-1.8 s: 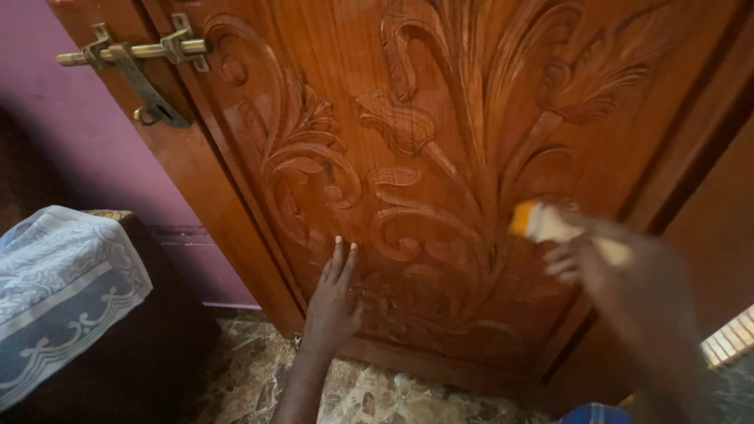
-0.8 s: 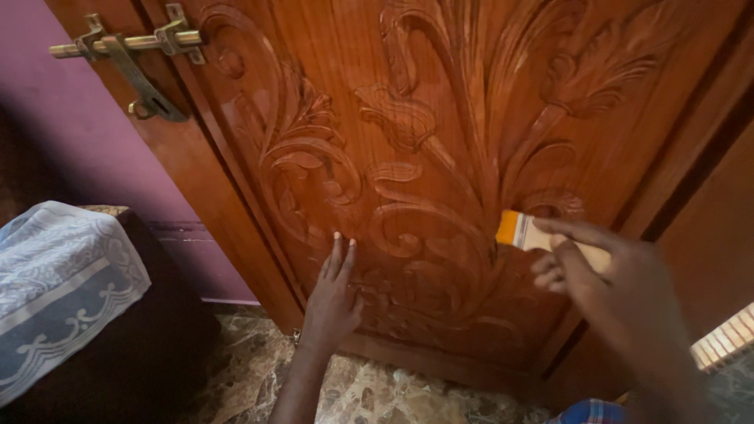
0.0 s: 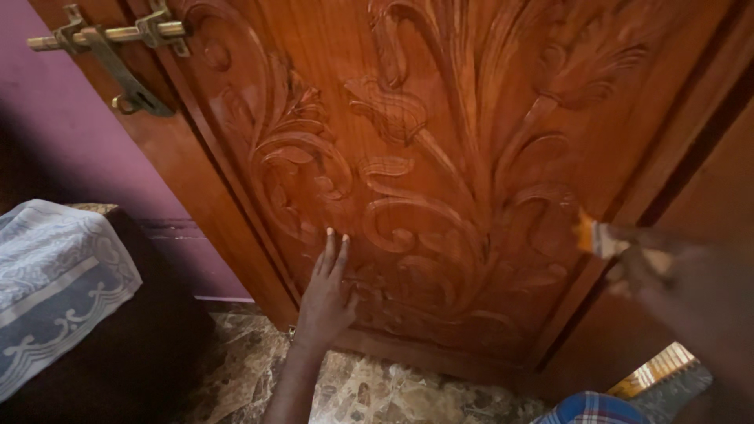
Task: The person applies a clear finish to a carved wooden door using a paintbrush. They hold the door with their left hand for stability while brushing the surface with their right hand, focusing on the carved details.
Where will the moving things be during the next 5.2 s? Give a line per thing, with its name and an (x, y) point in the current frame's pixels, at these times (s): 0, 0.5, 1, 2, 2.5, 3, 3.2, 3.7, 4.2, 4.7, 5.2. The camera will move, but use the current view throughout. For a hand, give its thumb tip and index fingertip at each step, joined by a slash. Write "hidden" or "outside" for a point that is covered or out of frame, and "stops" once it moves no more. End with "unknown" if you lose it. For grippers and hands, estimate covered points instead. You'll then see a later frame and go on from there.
flat paintbrush with orange bristles and wooden handle: (617, 244) (623, 222) (533, 226) (622, 237) (527, 268) (568, 210) (611, 206) (591, 266) (603, 187) (624, 157) (560, 215)
right hand: (633, 257)/(630, 250) (643, 223)/(634, 211) (537, 268)/(523, 235) (644, 276)/(627, 266) (557, 305)/(530, 290) (600, 236)/(578, 219) (642, 228)/(617, 213) (602, 301)/(587, 279) (627, 222)/(605, 199) (627, 190)/(628, 150) (582, 240)/(567, 203)

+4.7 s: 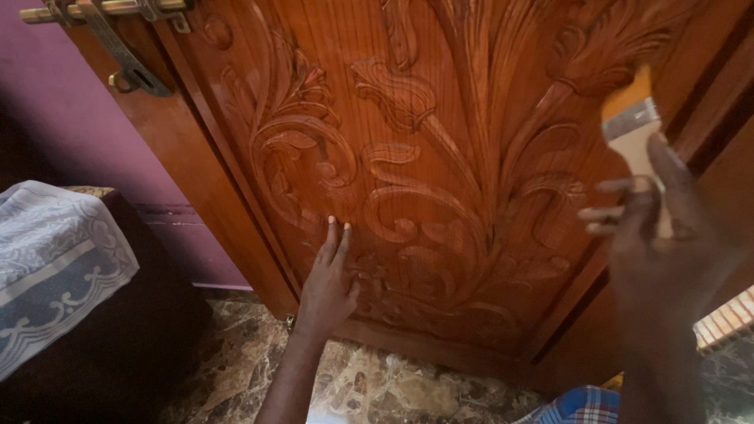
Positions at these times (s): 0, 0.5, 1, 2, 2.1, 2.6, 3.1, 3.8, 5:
flat paintbrush with orange bristles and wooden handle: (639, 144) (568, 205) (539, 198) (466, 196) (461, 202) (493, 227) (494, 226) (504, 206) (513, 214)
right hand: (641, 178)/(643, 137) (591, 230)/(576, 192) (554, 234)/(544, 200) (495, 228)/(476, 208) (493, 234)/(474, 209) (517, 255)/(514, 240) (527, 264)/(508, 236) (524, 242)/(516, 210) (524, 249)/(525, 225)

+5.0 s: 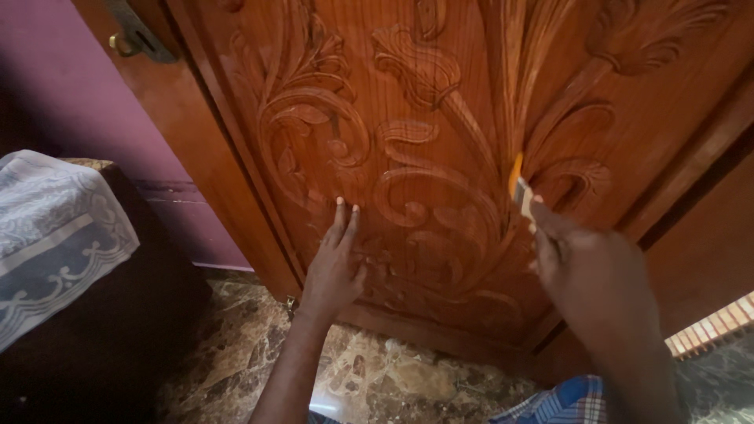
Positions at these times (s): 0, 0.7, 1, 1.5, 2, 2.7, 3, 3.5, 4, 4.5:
flat paintbrush with orange bristles and wooden handle: (525, 201) (514, 262) (537, 203) (558, 139) (521, 216) (523, 201) (624, 107) (607, 83) (596, 60) (551, 59)
left hand: (361, 265)/(354, 204) (359, 266)/(354, 206) (359, 265)/(354, 205) (363, 264)/(355, 204) (362, 264)/(355, 204) (363, 266)/(357, 208) (368, 278)/(358, 222) (371, 277)/(360, 223) (372, 268)/(361, 212) (374, 263)/(361, 205)
right hand: (535, 238)/(537, 213) (538, 279)/(540, 292) (558, 220)/(548, 203) (564, 178)/(566, 149) (547, 262)/(526, 232) (544, 226)/(535, 208) (632, 149)/(642, 112) (626, 117)/(621, 80) (628, 102)/(615, 73) (582, 79)/(564, 61)

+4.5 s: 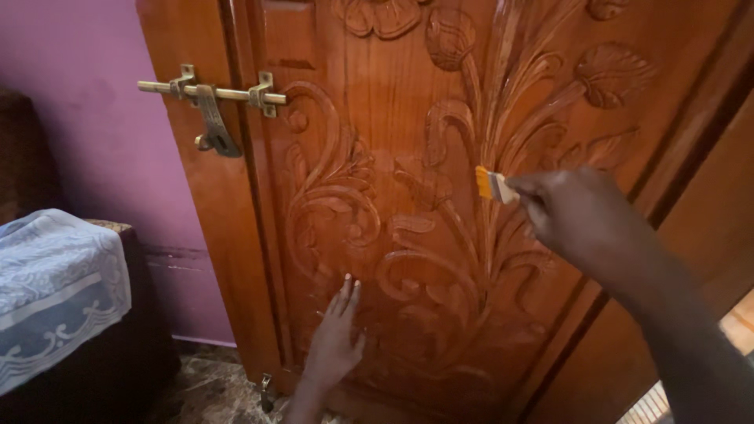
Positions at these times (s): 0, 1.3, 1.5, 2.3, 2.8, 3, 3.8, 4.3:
flat paintbrush with orange bristles and wooden handle: (505, 190) (457, 31) (447, 42) (462, 101) (466, 119) (460, 101) (439, 176) (445, 170)
right hand: (525, 205)/(513, 192) (503, 52)/(478, 39) (490, 66)/(470, 45) (485, 110)/(474, 99) (500, 140)/(493, 124) (499, 123)/(483, 108) (476, 207)/(451, 176) (469, 199)/(454, 176)

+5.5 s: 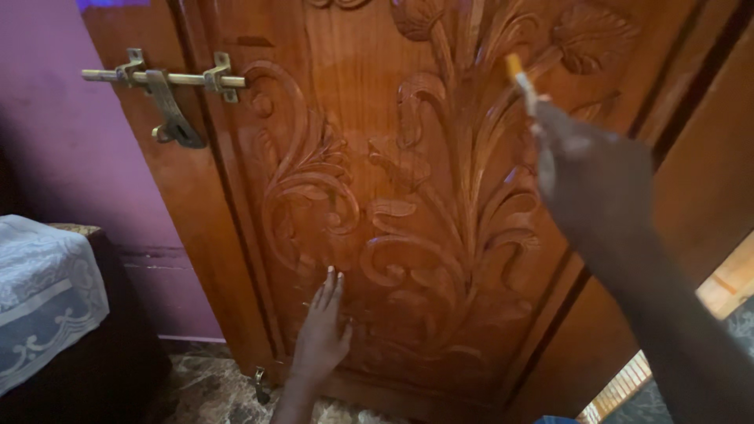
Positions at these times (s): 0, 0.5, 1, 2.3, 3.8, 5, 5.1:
flat paintbrush with orange bristles and wooden handle: (528, 92) (649, 87) (507, 154) (638, 140) (578, 202) (528, 222) (520, 227)
right hand: (540, 138)/(537, 108) (668, 117)/(672, 86) (523, 198)/(519, 156) (649, 167)/(652, 145) (594, 228)/(588, 199) (542, 246)/(539, 220) (526, 250)/(524, 222)

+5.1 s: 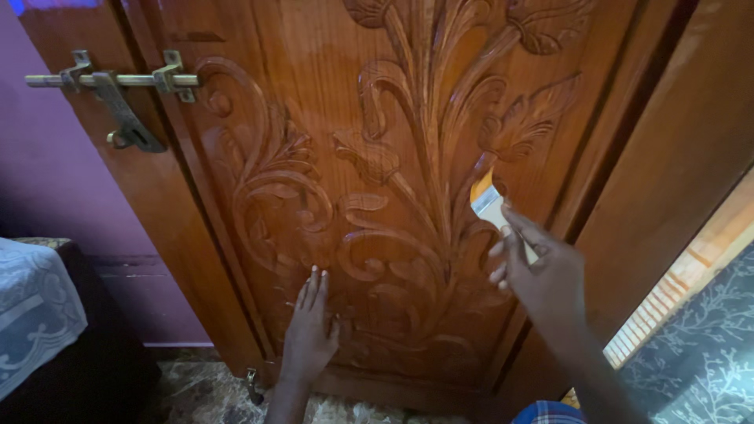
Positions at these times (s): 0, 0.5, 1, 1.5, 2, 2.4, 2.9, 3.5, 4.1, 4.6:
flat paintbrush with orange bristles and wooden handle: (497, 214) (485, 233) (506, 236) (491, 248) (551, 80) (644, 55) (532, 56) (584, 43) (646, 28) (545, 103)
right hand: (504, 237)/(501, 209) (500, 258)/(494, 232) (515, 267)/(515, 237) (504, 271)/(502, 246) (570, 93)/(563, 77) (656, 80)/(649, 56) (557, 65)/(544, 55) outside/(612, 2) (671, 43)/(666, 26) (559, 119)/(554, 100)

